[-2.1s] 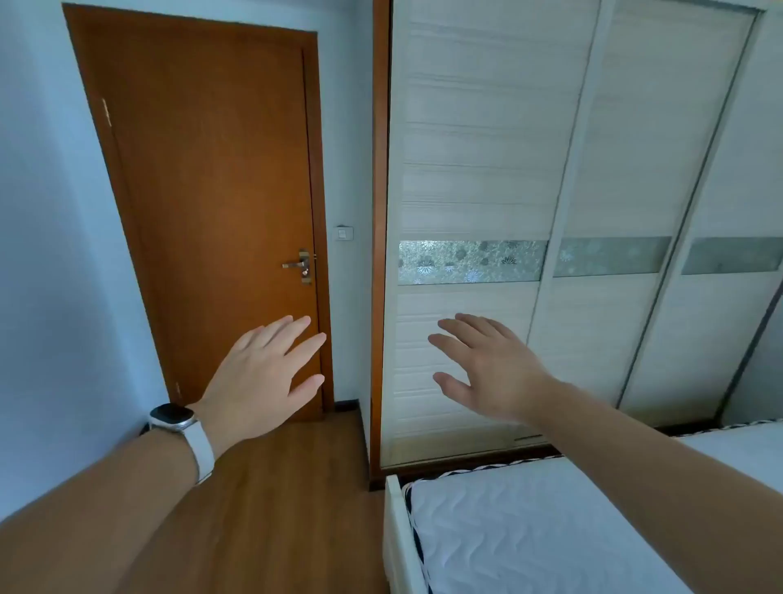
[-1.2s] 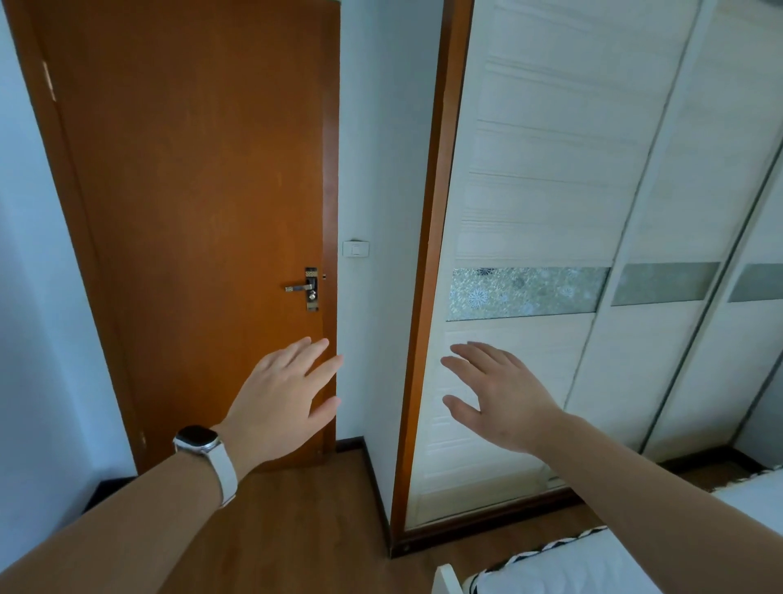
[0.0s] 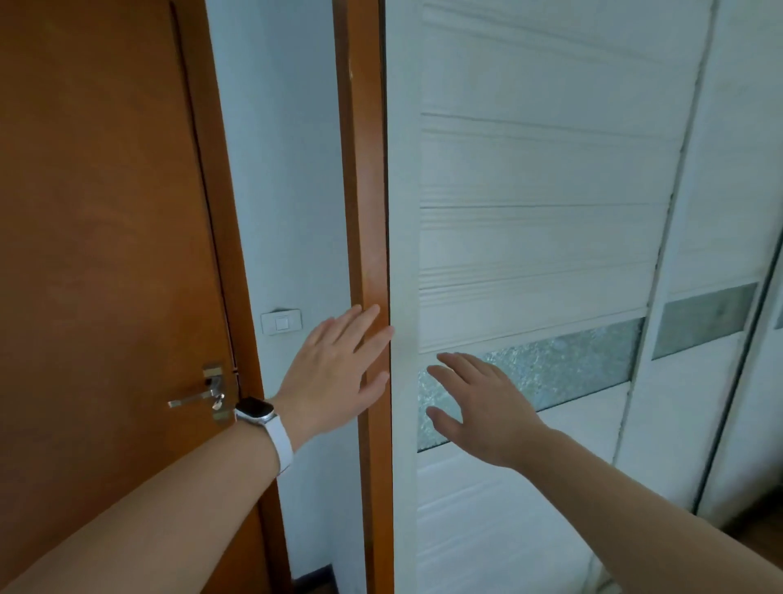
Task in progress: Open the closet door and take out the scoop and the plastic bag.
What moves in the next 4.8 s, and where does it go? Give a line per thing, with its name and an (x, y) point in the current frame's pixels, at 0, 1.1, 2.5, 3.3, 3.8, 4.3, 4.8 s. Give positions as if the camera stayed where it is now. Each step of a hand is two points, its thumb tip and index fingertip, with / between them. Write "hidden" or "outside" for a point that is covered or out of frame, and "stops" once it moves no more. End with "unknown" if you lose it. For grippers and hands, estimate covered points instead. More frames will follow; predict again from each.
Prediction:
white sliding closet door: (532, 300) (522, 298) (562, 297) (618, 279) (645, 276) (662, 268) (674, 264)
left hand: (385, 371)/(387, 329) (391, 296)/(397, 270) (467, 282)/(488, 235) (555, 268)/(569, 220) (592, 277)/(601, 223) (611, 279)/(626, 229) (634, 275)/(647, 228)
right hand: (432, 409)/(433, 372) (390, 325)/(402, 285) (456, 326)/(479, 287) (544, 305)/(567, 274) (580, 299)/(603, 267) (605, 294)/(627, 267) (626, 289)/(649, 265)

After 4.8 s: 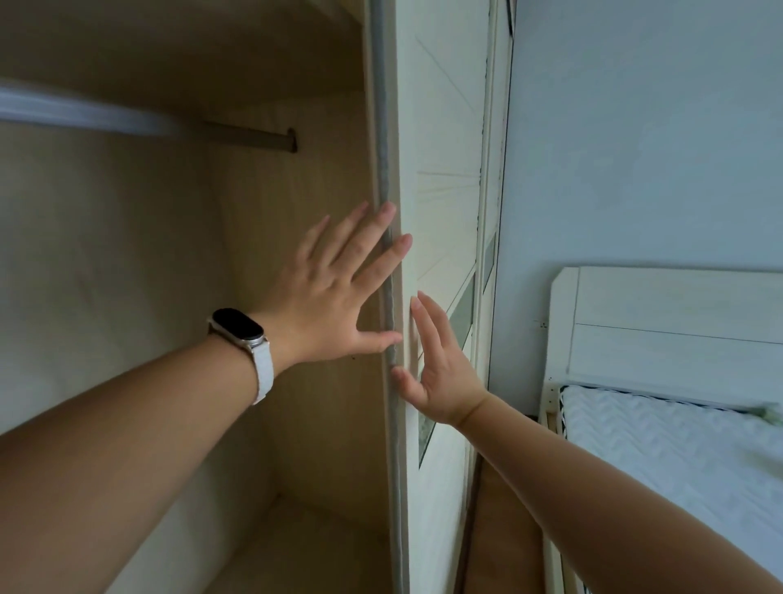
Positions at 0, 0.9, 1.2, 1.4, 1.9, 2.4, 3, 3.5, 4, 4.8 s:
white sliding closet door: (438, 282) (439, 317) stops
left hand: (400, 330)/(401, 228) (306, 395)/(299, 329) (204, 524)/(194, 467) outside/(156, 558) outside outside outside outside outside outside
right hand: (390, 355)/(411, 296) (386, 375)/(390, 330) (306, 480)/(299, 432) (280, 555)/(275, 499) outside outside outside outside outside outside

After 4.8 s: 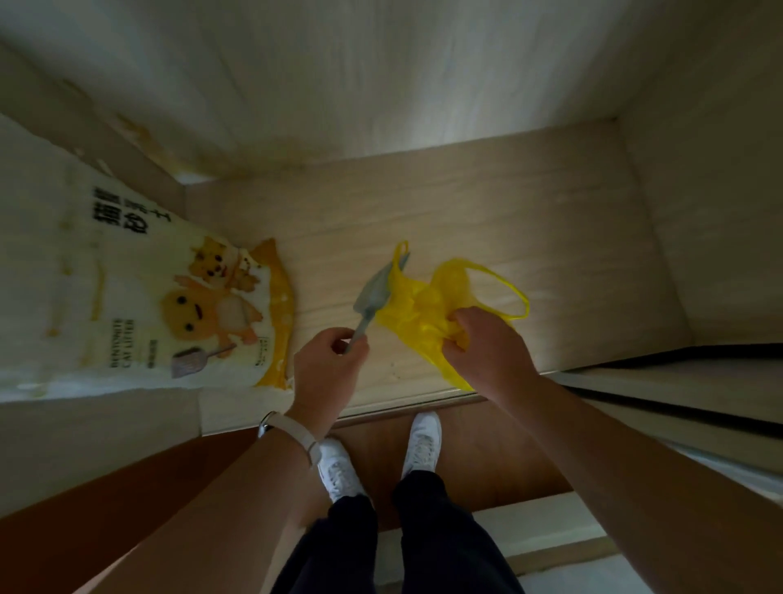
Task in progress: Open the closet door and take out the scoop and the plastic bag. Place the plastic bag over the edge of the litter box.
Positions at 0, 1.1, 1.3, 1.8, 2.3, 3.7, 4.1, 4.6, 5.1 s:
gray-blue litter scoop: (374, 298) outside outside outside hidden hidden hidden hidden hidden
yellow plastic bag: (431, 314) outside outside outside hidden hidden hidden hidden hidden
left hand: (363, 335)/(364, 339) outside outside outside outside unknown
right hand: (446, 339)/(450, 318) outside/(99, 564) outside outside outside unknown

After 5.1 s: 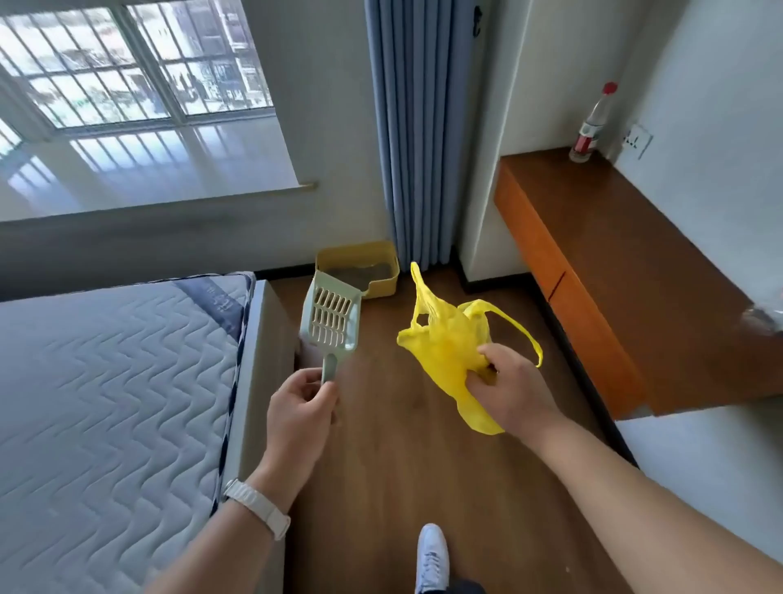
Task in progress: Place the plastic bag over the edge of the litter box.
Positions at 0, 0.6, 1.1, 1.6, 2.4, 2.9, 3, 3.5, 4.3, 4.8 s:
gray-blue litter scoop: (330, 325) (324, 236) (291, 162) (297, 160) (327, 178) (328, 234) (328, 244) (325, 252) (337, 252) (340, 250)
yellow plastic bag: (450, 349) (410, 254) (365, 185) (364, 174) (360, 190) (354, 250) (353, 260) (347, 271) (347, 280) (343, 280)
left hand: (333, 383)/(339, 379) (326, 278)/(331, 275) (294, 195)/(296, 195) (301, 185)/(303, 186) (330, 196)/(331, 195) (332, 250)/(333, 250) (332, 260)/(333, 260) (334, 261)/(333, 266) (343, 269)/(342, 271) (343, 270)/(345, 267)
right hand: (469, 372)/(469, 366) (422, 272)/(425, 266) (374, 197)/(376, 193) (374, 181)/(375, 178) (372, 192)/(372, 193) (362, 253)/(363, 251) (360, 263)/(362, 262) (356, 276)/(358, 274) (337, 260)/(338, 262) (339, 264)/(342, 265)

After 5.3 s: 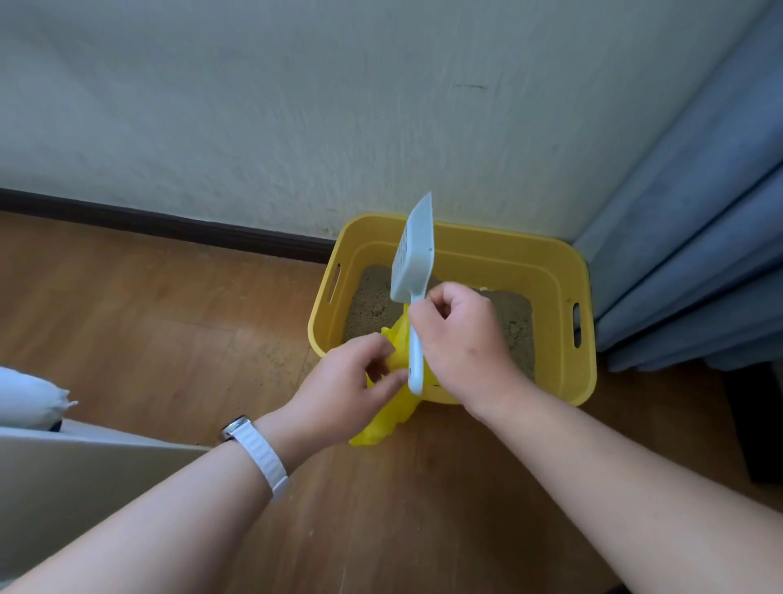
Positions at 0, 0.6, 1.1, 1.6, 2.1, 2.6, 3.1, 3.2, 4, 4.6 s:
gray-blue litter scoop: (415, 269) (413, 278) (466, 241) (398, 282) (429, 270) (419, 269) (440, 258) (464, 248) (445, 284) (510, 265)
yellow plastic bag: (389, 386) (348, 334) (376, 339) (376, 390) (396, 375) (421, 361) (415, 363) (432, 377) (410, 367) (425, 361)
left hand: (405, 373)/(390, 371) (322, 297)/(309, 311) (327, 320)/(309, 319) (356, 327)/(353, 305) (235, 259)/(233, 260) (424, 391)/(406, 361) (382, 330)/(381, 322) (380, 330)/(375, 335) (388, 297)/(384, 314) (372, 320)/(376, 321)
right hand: (415, 304)/(425, 326) (426, 320)/(447, 301) (461, 293)/(465, 306) (407, 348)/(427, 352) (440, 333)/(459, 341) (433, 334)/(453, 339) (448, 329)/(452, 335) (458, 315)/(463, 321) (450, 357)/(468, 360) (488, 326)/(487, 312)

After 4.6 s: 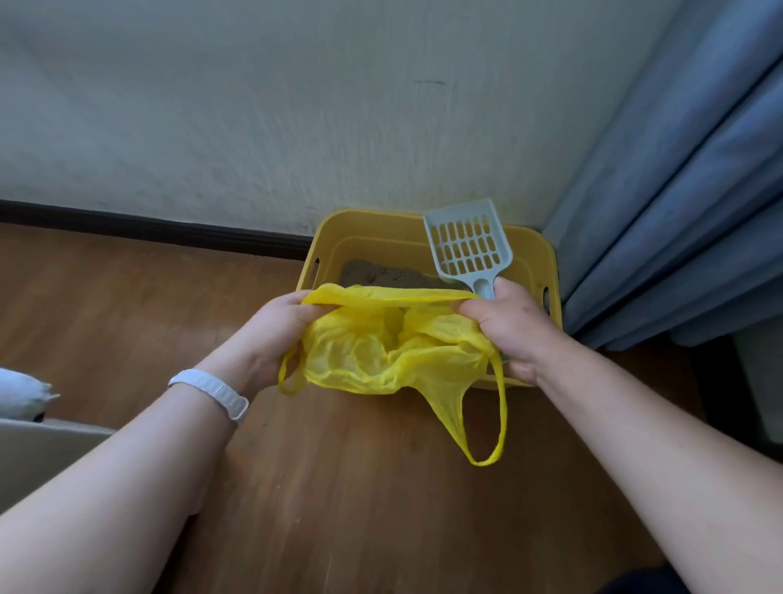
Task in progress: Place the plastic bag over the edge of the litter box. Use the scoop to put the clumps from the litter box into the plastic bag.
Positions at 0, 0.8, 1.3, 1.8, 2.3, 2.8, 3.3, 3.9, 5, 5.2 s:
gray-blue litter scoop: (470, 249) (433, 318) (419, 369) (421, 324) (439, 312) (433, 314) (425, 321) (418, 314) (429, 318) (416, 314)
yellow plastic bag: (394, 343) (374, 394) (373, 454) (377, 394) (382, 387) (383, 383) (383, 383) (378, 391) stops
left hand: (342, 306)/(347, 307) (300, 391)/(291, 394) (291, 446)/(282, 453) (320, 357)/(314, 341) (317, 357)/(331, 345) (326, 357)/(331, 338) (324, 354)/(327, 339) (329, 354)/(324, 351) stops
right hand: (452, 307)/(451, 294) (451, 363)/(459, 364) (445, 414)/(454, 414) (440, 362)/(453, 364) (452, 353)/(462, 343) (443, 357)/(454, 348) (426, 360)/(441, 349) (439, 327)/(443, 339) (445, 323)/(454, 326) (429, 321)/(438, 324)

